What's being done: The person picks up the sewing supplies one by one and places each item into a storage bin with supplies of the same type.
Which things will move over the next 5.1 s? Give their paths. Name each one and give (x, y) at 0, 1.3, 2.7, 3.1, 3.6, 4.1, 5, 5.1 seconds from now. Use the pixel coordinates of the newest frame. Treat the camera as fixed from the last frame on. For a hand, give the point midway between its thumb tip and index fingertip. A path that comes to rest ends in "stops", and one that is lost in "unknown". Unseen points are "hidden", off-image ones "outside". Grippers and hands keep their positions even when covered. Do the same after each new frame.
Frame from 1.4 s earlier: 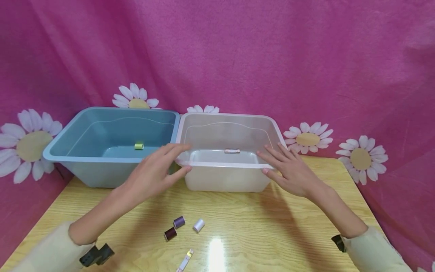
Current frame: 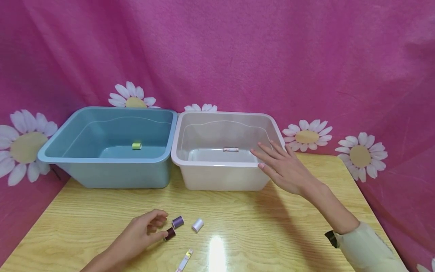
dark brown thread spool: (170, 233) (169, 234) (150, 197) (134, 169) (127, 147) (124, 141) stops
left hand: (175, 220) (175, 231) (156, 197) (140, 171) (133, 149) (133, 143) stops

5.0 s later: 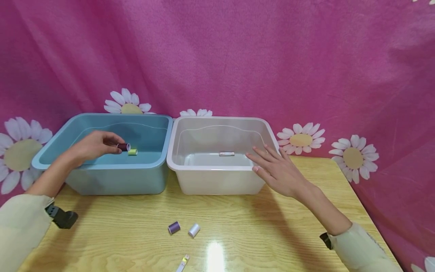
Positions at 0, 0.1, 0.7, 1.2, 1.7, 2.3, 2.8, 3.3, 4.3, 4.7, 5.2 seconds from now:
left hand: (130, 148) (130, 148) (132, 151) (132, 153) (132, 154) (130, 151) (134, 144) (135, 142) (144, 163) (154, 181) (164, 192)

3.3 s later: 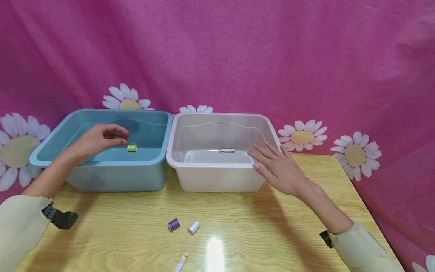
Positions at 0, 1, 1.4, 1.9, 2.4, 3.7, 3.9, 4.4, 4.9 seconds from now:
left hand: (135, 139) (143, 160) (154, 179) (164, 190) (173, 200) (183, 218) (184, 219) (182, 220) (181, 222)

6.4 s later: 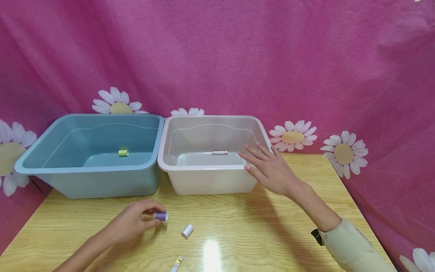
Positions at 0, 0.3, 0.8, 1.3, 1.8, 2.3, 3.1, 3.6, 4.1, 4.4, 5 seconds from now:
purple thread spool: (161, 216) (161, 212) (157, 205) (146, 196) (132, 183) (119, 168) (105, 155) (106, 149) (110, 146) stops
left hand: (170, 213) (169, 209) (164, 204) (154, 196) (141, 184) (127, 171) (114, 157) (115, 151) (118, 147) stops

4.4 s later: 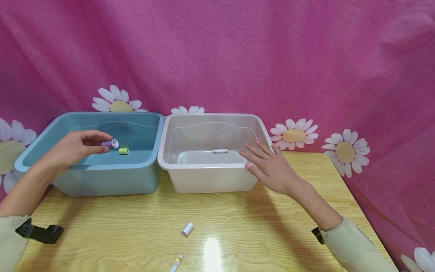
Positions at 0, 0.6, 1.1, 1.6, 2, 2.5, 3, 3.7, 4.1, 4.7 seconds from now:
purple thread spool: (110, 144) (110, 146) (111, 143) (114, 144) (115, 145) (115, 148) (114, 148) (119, 157) stops
left hand: (120, 144) (119, 146) (120, 144) (122, 144) (122, 146) (121, 148) (120, 148) (122, 144) (126, 142) (134, 146)

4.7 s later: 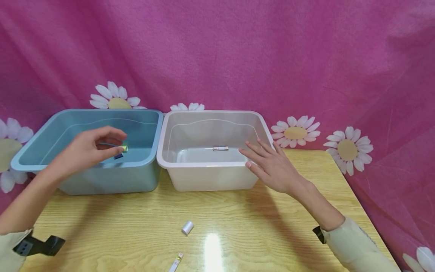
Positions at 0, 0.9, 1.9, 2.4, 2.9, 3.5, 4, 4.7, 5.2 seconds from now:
left hand: (133, 144) (157, 175) (181, 201) (187, 209) (191, 211) (194, 217) (194, 219) (193, 223) (192, 223)

